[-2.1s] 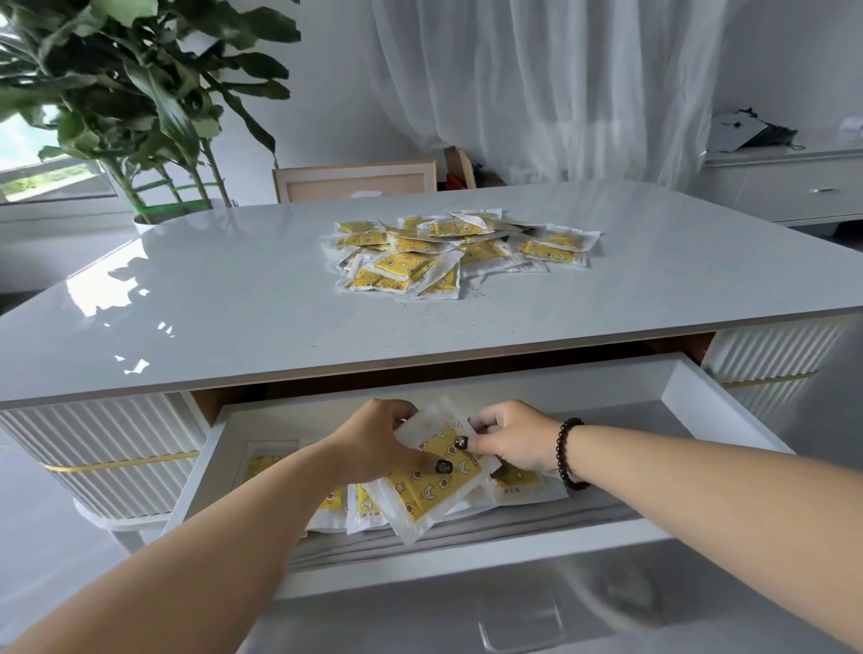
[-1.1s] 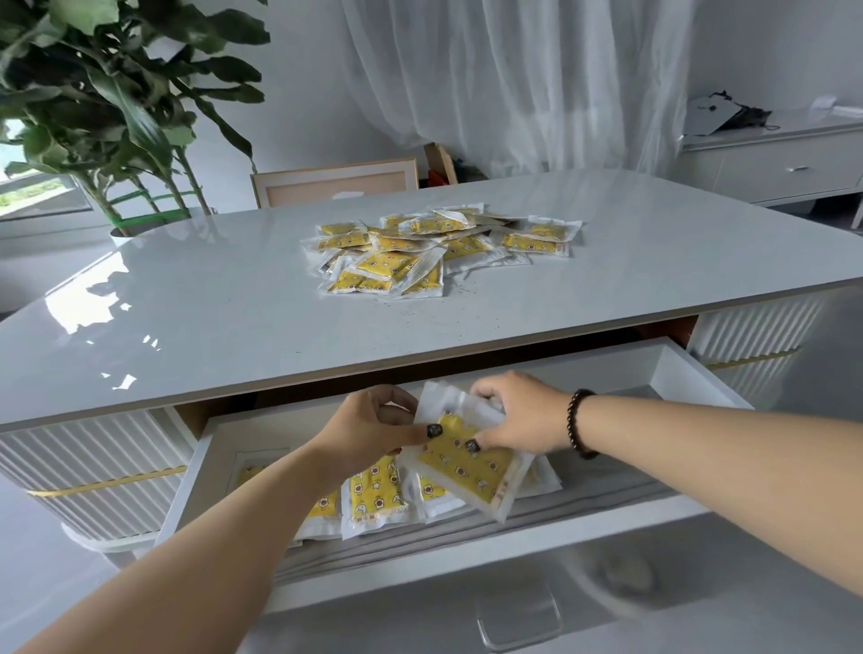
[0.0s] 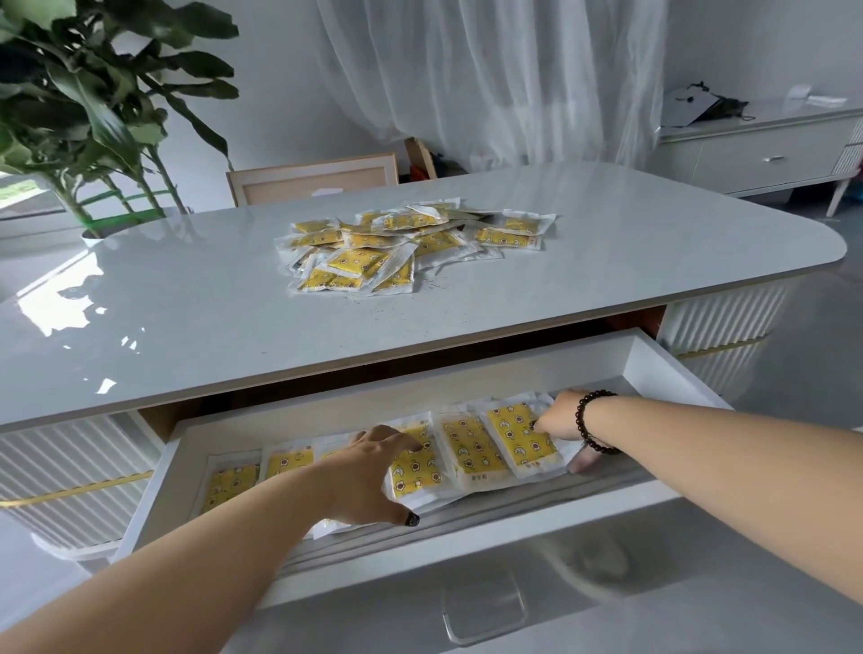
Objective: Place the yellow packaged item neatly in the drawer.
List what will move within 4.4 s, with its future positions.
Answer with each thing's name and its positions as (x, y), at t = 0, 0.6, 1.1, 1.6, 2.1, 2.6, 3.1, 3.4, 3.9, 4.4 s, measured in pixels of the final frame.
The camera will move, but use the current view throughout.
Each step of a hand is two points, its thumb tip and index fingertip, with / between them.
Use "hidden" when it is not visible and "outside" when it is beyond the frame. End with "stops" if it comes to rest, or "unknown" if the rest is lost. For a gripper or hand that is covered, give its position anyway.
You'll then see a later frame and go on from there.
yellow patterned packet: (330, 281) (330, 281) (330, 281) (330, 281) (330, 281) (335, 277) (312, 275) (278, 276) (297, 261) (288, 268)
yellow patterned packet: (356, 260) (356, 260) (356, 260) (356, 260) (356, 260) (351, 251) (388, 254) (383, 232) (360, 239) (298, 264)
left hand: (422, 514)/(425, 434) (408, 468)/(409, 424) (328, 399)/(341, 380) (333, 327)/(324, 312) (316, 264)/(276, 268) (315, 275)/(299, 285) (303, 271)/(270, 245) (270, 270)/(251, 246) (292, 255)/(272, 254) (282, 251)/(269, 248)
right hand: (543, 439)/(557, 420) (540, 418)/(554, 393) (484, 369)/(500, 381) (430, 308)/(445, 311) (377, 271)/(412, 275) (405, 246)/(401, 250) (393, 253)/(430, 227) (395, 243)/(414, 236) (374, 254)/(398, 251) (400, 242)/(397, 233)

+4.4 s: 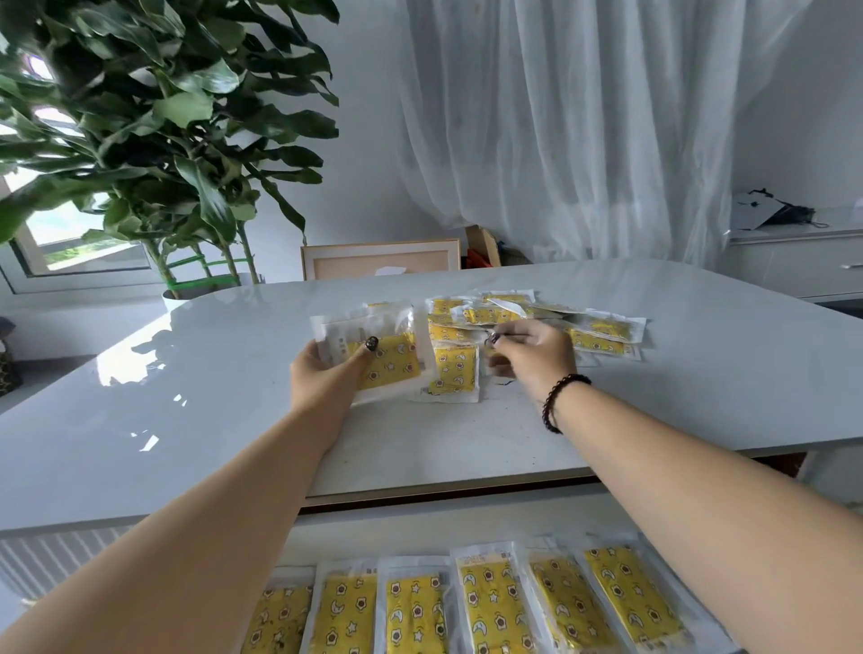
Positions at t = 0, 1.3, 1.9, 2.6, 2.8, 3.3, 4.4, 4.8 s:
yellow patterned packet: (375, 361) (388, 375) (402, 380) (384, 412) (364, 526) (343, 523) (411, 538) (419, 490)
yellow patterned packet: (384, 357) (394, 373) (409, 379) (468, 384) (456, 455) (398, 475) (476, 516) (487, 481)
yellow patterned packet: hidden (511, 356) (532, 339) (518, 451) (531, 519) (561, 438) (539, 488) (497, 465)
left hand: (373, 345)/(359, 340) (365, 349)/(327, 310) (390, 359)/(390, 350) (379, 417)/(423, 402) (379, 492)/(425, 502) (368, 470)/(385, 507) (453, 491)/(471, 531) (477, 484)/(483, 491)
right hand: (494, 344)/(493, 335) (507, 352)/(547, 342) (536, 336)/(557, 321) (543, 424)/(533, 403) (549, 485)/(543, 461) (589, 417)/(583, 374) (528, 437)/(548, 383) (504, 422)/(563, 379)

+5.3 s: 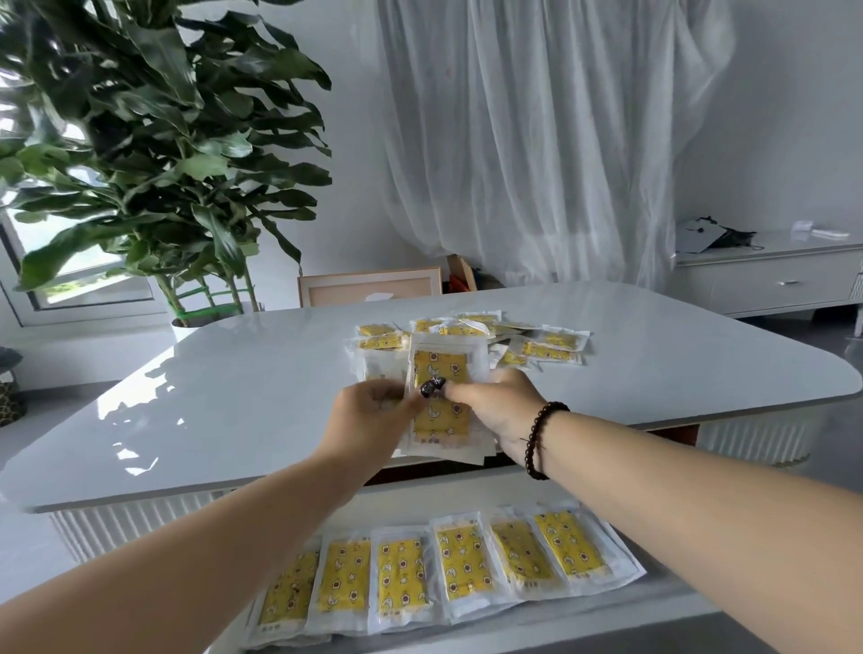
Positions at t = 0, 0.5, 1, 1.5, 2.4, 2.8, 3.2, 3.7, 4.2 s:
yellow patterned packet: (391, 388) (401, 391) (386, 408) (375, 403) (419, 405) (472, 475) (543, 518) (517, 515) (520, 526)
yellow patterned packet: (442, 395) (456, 382) (432, 383) (467, 386) (488, 383) (613, 485) (645, 521) (618, 529) (623, 541)
left hand: (425, 389)/(428, 397) (405, 404)/(397, 381) (376, 406)/(379, 380) (375, 405)/(370, 380) (413, 406)/(407, 380) (461, 470)/(465, 439) (535, 516)/(535, 489) (515, 512)/(512, 500) (521, 521)/(517, 508)
right hand: (432, 381)/(458, 383) (452, 371)/(468, 369) (427, 372)/(443, 370) (461, 376)/(459, 366) (494, 392)/(498, 390) (585, 482)/(592, 478) (619, 513)/(631, 503) (595, 525)/(615, 517) (580, 460)/(583, 456)

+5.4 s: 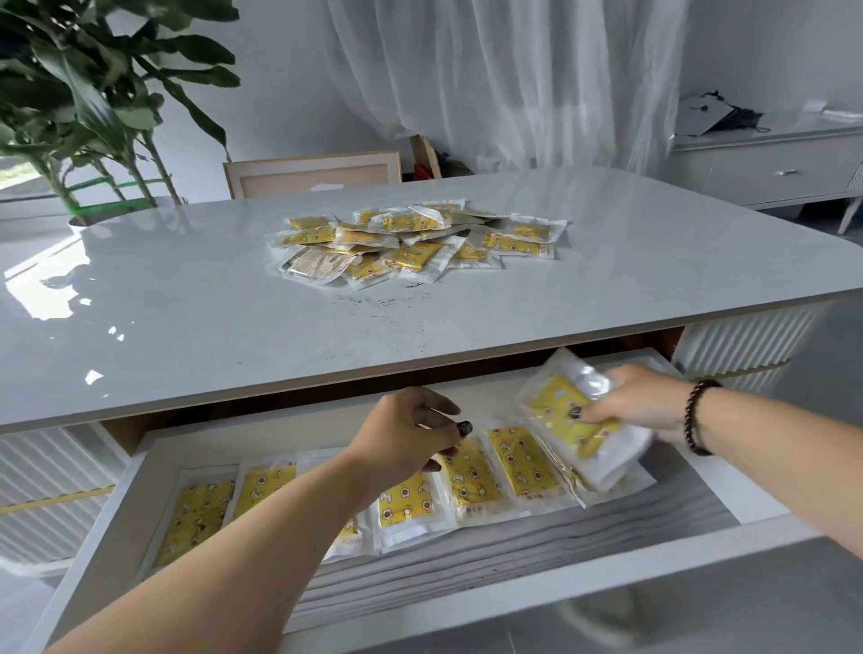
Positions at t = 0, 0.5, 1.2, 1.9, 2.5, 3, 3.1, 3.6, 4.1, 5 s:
yellow patterned packet: (577, 418) (635, 427) stops
pile of yellow packets: (405, 244) (405, 244) (405, 244) (405, 244) (405, 244) (405, 244) (390, 253) (368, 269) (346, 270) (307, 255)
yellow patterned packet: hidden hidden hidden hidden hidden hidden hidden (515, 249) (508, 247) (495, 244)
left hand: (465, 427)/(460, 414) (466, 451)/(474, 436) (468, 457)/(484, 450) (408, 401)/(424, 399) (324, 284)/(309, 255) (372, 208)/(347, 203) (375, 225)/(361, 217) (354, 246)/(338, 229) (307, 252)/(305, 239) (300, 251)/(292, 228)
right hand: (574, 427)/(581, 412) (638, 426)/(658, 420) (618, 451)/(604, 415) (556, 419)/(551, 384) (417, 285)/(440, 248) (396, 211)/(429, 191) (385, 226)/(414, 209) (372, 242)/(401, 222) (411, 221)/(433, 186) (503, 214)/(542, 208)

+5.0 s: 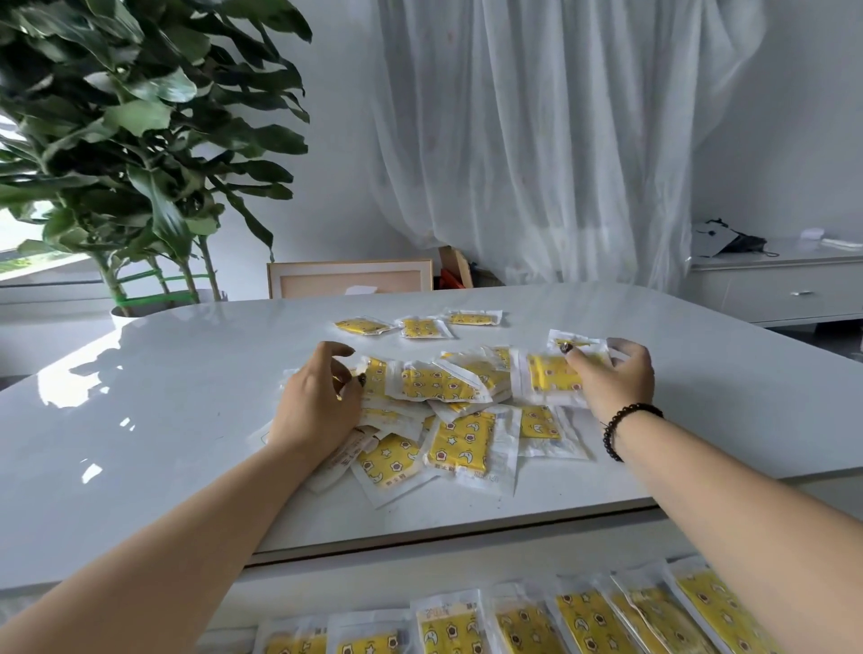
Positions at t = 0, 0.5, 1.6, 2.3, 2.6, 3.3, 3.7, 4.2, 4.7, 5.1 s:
yellow patterned packet: (364, 376) (354, 370) (377, 348) (394, 338) (401, 360) (340, 337) (354, 342) (326, 343) (321, 338) (365, 324)
yellow patterned packet: (556, 373) (459, 349) (478, 326) (416, 341) (422, 366) (343, 335) (357, 340) (329, 341) (323, 335) (368, 322)
yellow patterned packet: (434, 383) (434, 383) (434, 383) hidden hidden (428, 380) (447, 374) (456, 374) (462, 352) (464, 352)
left hand: (357, 375)/(350, 350) (355, 373)/(317, 333) (357, 354)/(351, 370) (396, 362)/(362, 326) (413, 370)/(392, 349) (356, 341)/(287, 336) (351, 347)/(313, 306) (356, 352)/(332, 330) (331, 369)/(346, 328) (386, 350)/(387, 360)
right hand: (566, 346)/(603, 341) (470, 355)/(478, 353) (497, 326)/(509, 316) (436, 361)/(450, 333) (462, 345)/(459, 328) (418, 391)/(453, 349) (418, 380)/(461, 345) (425, 385)/(461, 347) (445, 368)/(457, 315) (452, 354)/(472, 306)

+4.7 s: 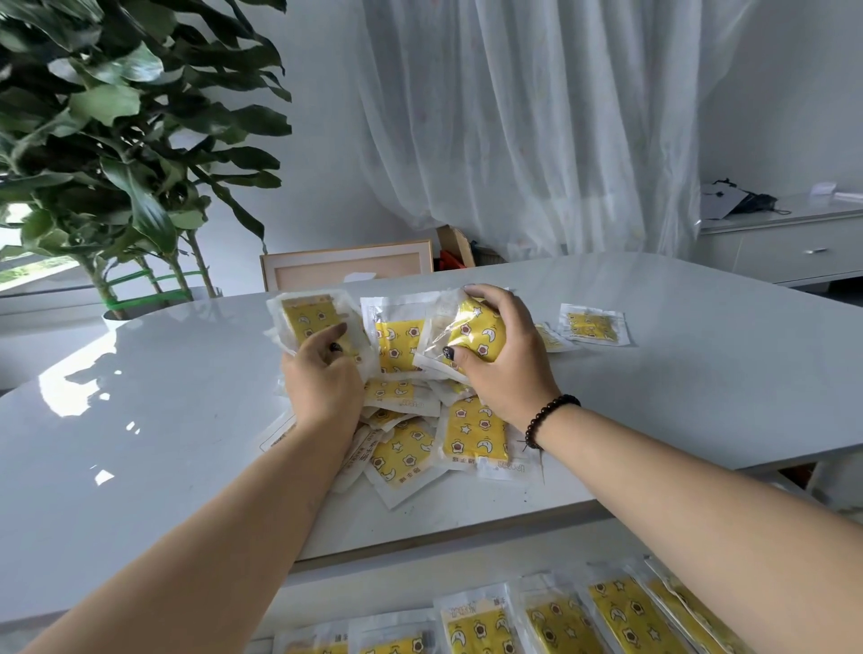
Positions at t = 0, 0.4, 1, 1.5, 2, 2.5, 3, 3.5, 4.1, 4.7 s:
yellow patterned packet: (318, 328) (365, 309) (372, 308) (407, 315) (388, 302) (414, 312) (409, 340) (404, 359) (402, 336) (397, 327)
yellow patterned packet: (320, 325) (367, 307) (375, 305) (411, 313) (393, 300) (418, 311) (412, 340) (406, 359) (405, 334) (402, 327)
yellow patterned packet: (472, 333) (474, 333) (485, 328) (478, 340) (443, 350) (451, 355) (479, 359) (474, 355) (494, 338) (533, 307)
left hand: (331, 360)/(344, 316) (390, 336)/(390, 347) (387, 344)/(395, 336) (423, 361)/(421, 355) (401, 346)/(395, 348) (428, 361)/(424, 347) (395, 344)/(395, 306) (386, 368)/(380, 339) (407, 342)/(380, 324) (389, 349)/(363, 328)
right hand: (455, 352)/(464, 292) (461, 336)/(479, 283) (477, 338)/(529, 263) (474, 324)/(495, 322) (451, 350)/(470, 283) (457, 348)/(460, 344) (499, 363)/(503, 360) (498, 362)/(501, 357) (469, 334)/(492, 331) (500, 298)/(527, 307)

